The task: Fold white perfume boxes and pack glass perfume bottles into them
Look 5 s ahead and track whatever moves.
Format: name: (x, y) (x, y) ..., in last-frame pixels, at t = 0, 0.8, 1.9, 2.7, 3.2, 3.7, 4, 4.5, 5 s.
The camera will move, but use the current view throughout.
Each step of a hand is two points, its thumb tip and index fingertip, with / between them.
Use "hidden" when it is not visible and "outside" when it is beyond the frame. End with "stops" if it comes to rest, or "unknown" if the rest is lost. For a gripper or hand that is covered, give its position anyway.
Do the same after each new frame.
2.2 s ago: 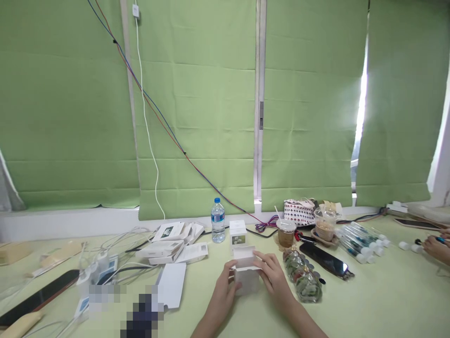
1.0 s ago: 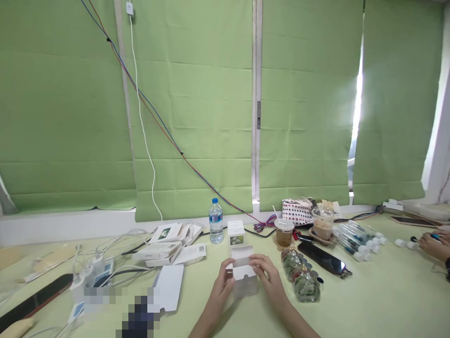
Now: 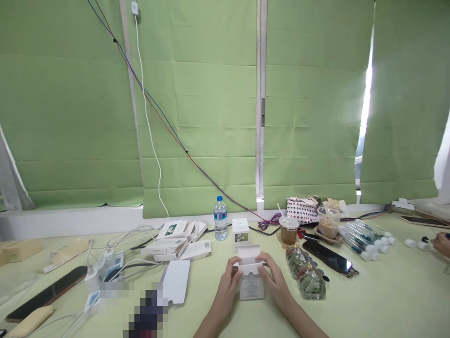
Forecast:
white perfume box with green picture: (251, 280) (251, 280) (256, 271) (290, 273) (251, 275) (246, 270) stops
round glass perfume bottle with green pattern: (312, 286) (312, 286) (312, 286) (312, 286) (312, 286) (312, 286) (312, 288) (292, 301) (277, 306)
left hand: (240, 269)/(242, 262) (243, 273)/(244, 261) (236, 266)/(236, 253) (242, 272)/(244, 262) (245, 291)/(247, 268) (239, 278)/(229, 254) (267, 331)/(275, 308) (280, 332)/(283, 297) (272, 317)/(278, 294)
right hand: (260, 266)/(255, 261) (261, 268)/(256, 260) (268, 259)/(263, 259) (277, 261)/(277, 267) (262, 267)/(259, 256) (314, 277)/(313, 268) (313, 285)/(316, 276) (298, 303)/(296, 292) (324, 278)/(327, 275)

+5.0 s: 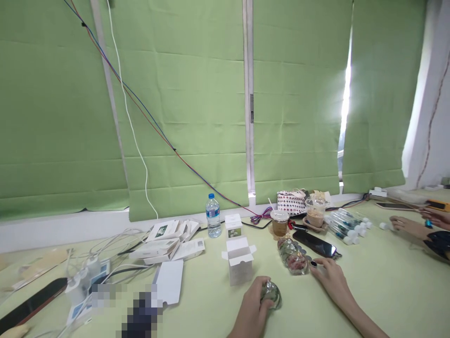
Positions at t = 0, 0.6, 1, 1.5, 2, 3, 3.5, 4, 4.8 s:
round glass perfume bottle with green pattern: (271, 295) (265, 290) (264, 290) (264, 293) (268, 300) (267, 302) (268, 304) (265, 297) (269, 304)
silver perfume cap: (314, 264) (314, 269) (315, 274) (316, 281) (316, 281) (316, 281) (316, 281) (298, 275) (271, 268)
small perfume spray nozzle: hidden hidden (306, 291) (289, 285) (272, 278) (268, 278) stops
left hand: (266, 306)/(271, 284) (264, 300)/(268, 282) (266, 301)/(267, 282) (266, 306)/(264, 285) (274, 298)/(272, 280) (274, 300)/(271, 281) (272, 305)/(269, 283) (271, 307)/(266, 286) (274, 304)/(271, 283)
right hand: (313, 264)/(315, 262) (305, 289)/(298, 288) (312, 280)/(305, 277) (294, 288)/(293, 296) (272, 269)/(270, 270) (271, 274)/(269, 274) (269, 276)/(267, 278) (304, 275)/(298, 269) (274, 266)/(272, 261)

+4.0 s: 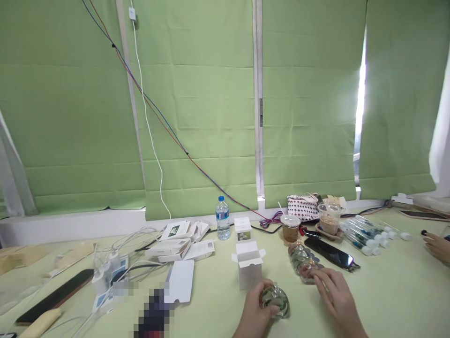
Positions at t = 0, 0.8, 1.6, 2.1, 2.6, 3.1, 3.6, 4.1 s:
round glass perfume bottle with green pattern: (275, 301) (280, 308) (279, 309) (278, 301) (251, 256) (249, 263) hidden hidden
silver perfume cap: (309, 282) (281, 272) (278, 286) (279, 276) (257, 248) hidden hidden hidden
left hand: (281, 313)/(275, 291) (284, 309)/(281, 288) (285, 310)/(270, 286) (239, 277)/(227, 255) (243, 285)/(241, 258) (243, 284)/(242, 259) (243, 283)/(241, 258) (244, 279)/(238, 263)
right hand: (316, 282)/(309, 275) (285, 271)/(282, 265) (279, 311)/(273, 276) (283, 289)/(279, 265) (257, 253)/(252, 239) (260, 264)/(248, 254) (255, 268)/(246, 266) (277, 250)/(273, 249)

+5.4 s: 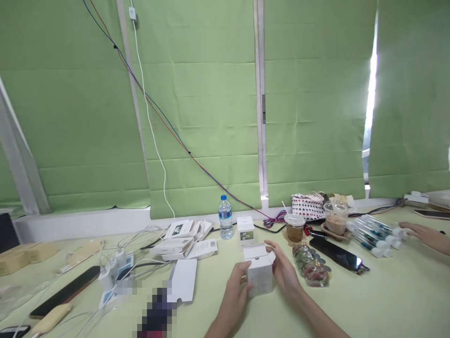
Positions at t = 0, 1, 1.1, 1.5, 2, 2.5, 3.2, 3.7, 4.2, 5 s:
white perfume box with green picture: (259, 274) (259, 277) (259, 277) (259, 277) (259, 277) (259, 276) (259, 278) (263, 286) (263, 286) (245, 242)
left hand: (248, 284)/(252, 266) (249, 286)/(249, 264) (248, 286)/(249, 264) (249, 284)/(248, 266) (247, 287)/(255, 268) (248, 285)/(254, 270) (248, 286)/(256, 268) (261, 303)/(257, 276) (254, 295)/(256, 269) (247, 244)/(238, 232)
right hand: (275, 247)/(266, 243) (263, 257)/(256, 259) (263, 258)/(255, 260) (263, 256)/(255, 259) (266, 255)/(255, 258) (264, 255)/(254, 258) (263, 259)/(257, 244) (276, 253)/(267, 255) (270, 272)/(260, 270) (254, 257)/(250, 232)

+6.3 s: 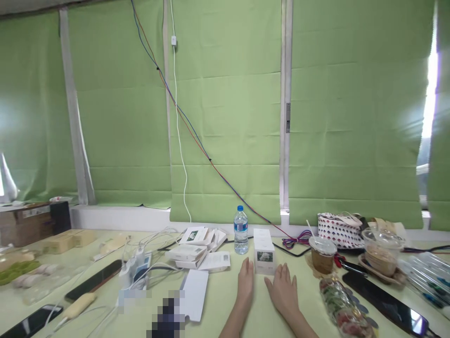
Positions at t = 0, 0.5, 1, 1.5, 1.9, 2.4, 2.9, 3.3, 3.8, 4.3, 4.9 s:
flat white perfume box with pink picture: (188, 252) (188, 252) (188, 252) (188, 252) (188, 252) (182, 253) (200, 240) (241, 248) (263, 331) (263, 333) (255, 330)
right hand: (267, 279)/(276, 265) (270, 296)/(276, 282) (271, 295)/(277, 281) stops

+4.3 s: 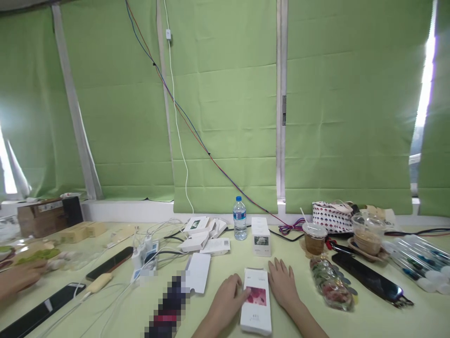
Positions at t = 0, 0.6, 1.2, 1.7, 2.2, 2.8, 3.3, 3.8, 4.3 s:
plain white folded cardboard insert: (195, 243) (198, 242) (207, 219) (210, 224) (206, 232) (202, 241) (237, 252) (246, 269) (276, 276)
left hand: (246, 288)/(242, 292) (204, 242)/(205, 236) (201, 217)/(199, 213) (200, 223)/(201, 215) unknown
right hand: (271, 272)/(270, 263) (270, 271)/(268, 262) (269, 272)/(267, 262) (270, 272)/(267, 262) (270, 272)/(268, 263) (270, 272)/(267, 263) (278, 255)/(271, 252) (260, 268)/(250, 256) (288, 267)/(282, 263)

